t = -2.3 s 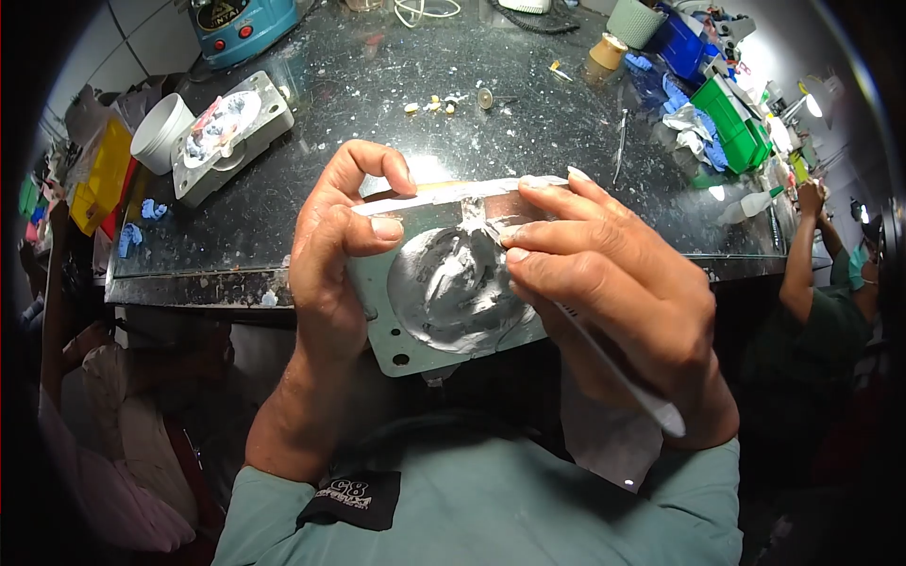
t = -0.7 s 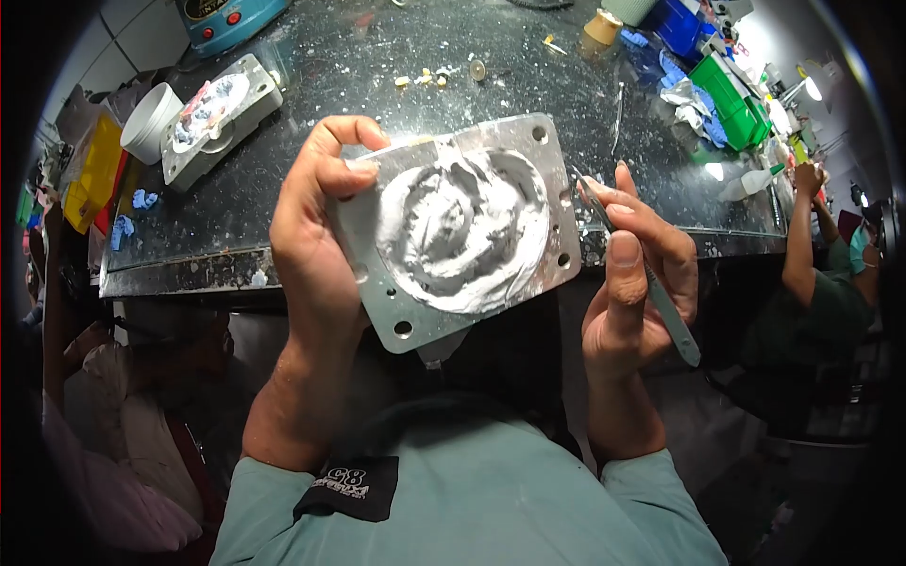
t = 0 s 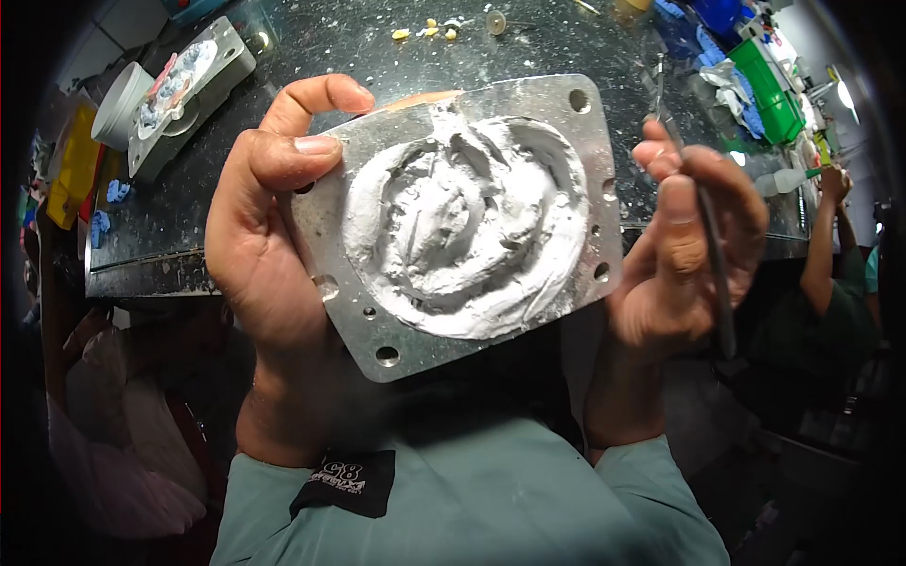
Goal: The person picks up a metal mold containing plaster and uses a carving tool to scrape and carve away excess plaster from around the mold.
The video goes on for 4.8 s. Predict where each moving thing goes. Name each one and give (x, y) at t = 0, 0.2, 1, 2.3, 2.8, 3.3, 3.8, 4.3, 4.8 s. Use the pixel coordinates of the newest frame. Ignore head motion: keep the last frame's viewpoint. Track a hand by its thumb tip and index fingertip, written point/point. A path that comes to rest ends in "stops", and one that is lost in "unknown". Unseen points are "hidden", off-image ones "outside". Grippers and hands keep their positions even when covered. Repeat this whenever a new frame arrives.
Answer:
metal mold with white plaster: (460, 226) (459, 218) (462, 222) (458, 222) (458, 224) (464, 227) (464, 232) (443, 232) (430, 237)
metal carving tool: (697, 212) (670, 173) (590, 329) (641, 285) (638, 268) (660, 314) (645, 304) (573, 270) (567, 278)
left hand: (288, 157)/(319, 175) (286, 148)/(325, 169) (291, 147)/(322, 161) (307, 131)/(325, 146) (308, 135)/(331, 147) (291, 141)/(320, 157) (286, 149)/(326, 165) (291, 153)/(348, 123) (305, 155)/(338, 175)
right hand: (666, 193)/(698, 145) (635, 176)/(658, 106) (543, 326)/(565, 316) (594, 312)/(597, 262) (591, 307)/(588, 253) (653, 328)/(656, 283) (612, 307)/(633, 253) (496, 284)/(518, 226) (496, 267)/(496, 232)

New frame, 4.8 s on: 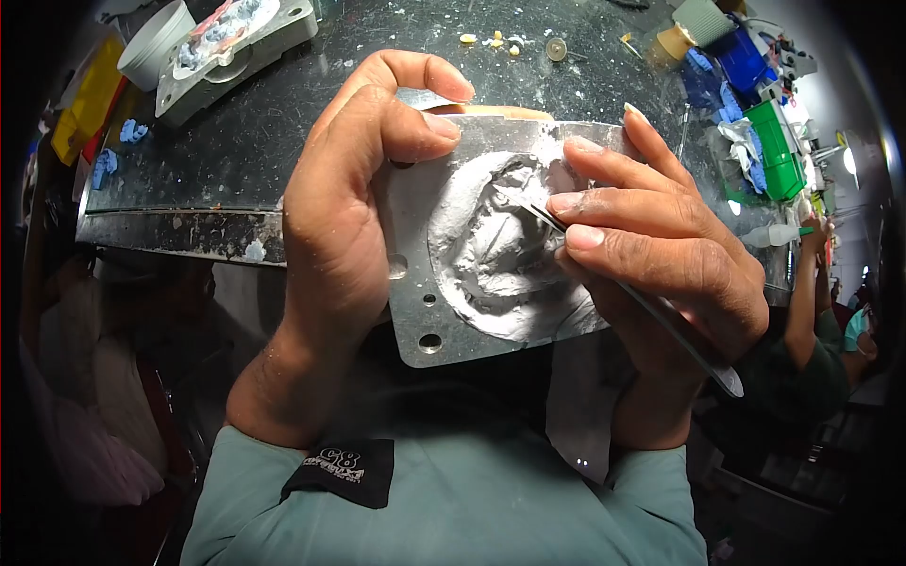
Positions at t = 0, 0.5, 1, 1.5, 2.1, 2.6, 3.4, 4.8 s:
metal mold with white plaster: (515, 238) (524, 240) (528, 241) (530, 243) (527, 248) (502, 221) (504, 211) (518, 211)
metal carving tool: (630, 290) (619, 305) (629, 318) (615, 316) (624, 312) (606, 283) (575, 291) (598, 300)
left hand: (405, 133)/(433, 161) (402, 117)/(442, 161) (398, 111)/(433, 157) (402, 118)/(438, 160) (400, 139)/(432, 167) (364, 151)/(391, 83) (384, 167)/(387, 77) (395, 174)/(392, 69)
right hand: (564, 275)/(584, 244) (556, 284)/(550, 257) (554, 286)/(562, 258) (548, 269)/(558, 255) (571, 267)/(620, 241) (552, 240)/(576, 206) (543, 230)/(547, 212) (546, 249)/(571, 223)

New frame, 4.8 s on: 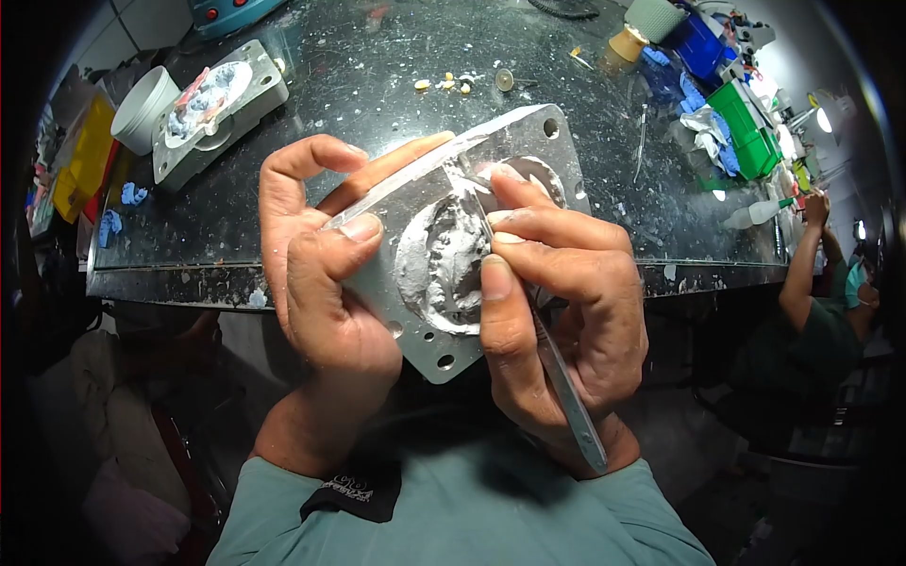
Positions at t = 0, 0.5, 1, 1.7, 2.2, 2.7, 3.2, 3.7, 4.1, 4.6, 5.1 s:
metal mold with white plaster: (462, 243) (462, 241) (465, 249) (483, 273) (482, 279) (484, 288) (478, 289) (484, 288) (484, 290) (489, 289) (489, 283)
metal carving tool: (532, 308) (515, 331) (582, 313) (656, 262) (645, 283) (676, 260) (676, 248) (674, 260) (675, 307) (676, 274) (627, 320)
left hand: (355, 229)/(347, 139) (357, 237)/(347, 148) (335, 217)/(377, 187) (366, 257)/(379, 131) (362, 259)/(374, 139) (365, 262)/(376, 137) (371, 260)/(380, 139) (379, 257)/(387, 133) (374, 245)/(383, 134) (376, 248)/(385, 132) (379, 227)/(388, 138)
right hand: (483, 273)/(498, 248) (468, 269)/(476, 247) (523, 261)/(536, 234) (586, 292)/(594, 249) (564, 292)/(582, 258) (595, 299)/(609, 252) (585, 290)/(594, 248) (586, 283)/(599, 253) (578, 291)/(605, 269) (573, 280)/(592, 249) (559, 283)/(575, 274)

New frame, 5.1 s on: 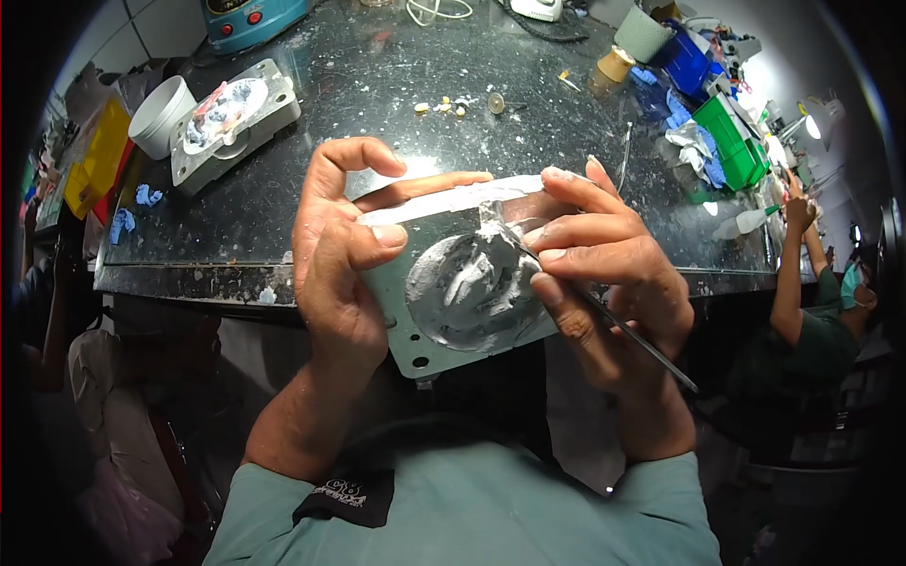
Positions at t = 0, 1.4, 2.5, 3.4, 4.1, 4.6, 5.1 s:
metal mold with white plaster: (476, 276) (488, 257) (485, 265) (487, 251) (485, 263) stops
metal carving tool: (597, 306) (571, 303) (602, 277) (589, 279) (584, 289) (593, 290) (589, 303)
left hand: (383, 225)/(392, 153) (384, 217)/(383, 153) (383, 215)/(392, 153) (375, 213)/(406, 172) (377, 217)/(383, 157) stops
right hand: (537, 276)/(549, 266) (515, 292)/(543, 274) (531, 269)/(548, 247) (527, 270)/(548, 250) (529, 297)/(544, 273) (524, 283)/(541, 261) (525, 283)/(547, 258)

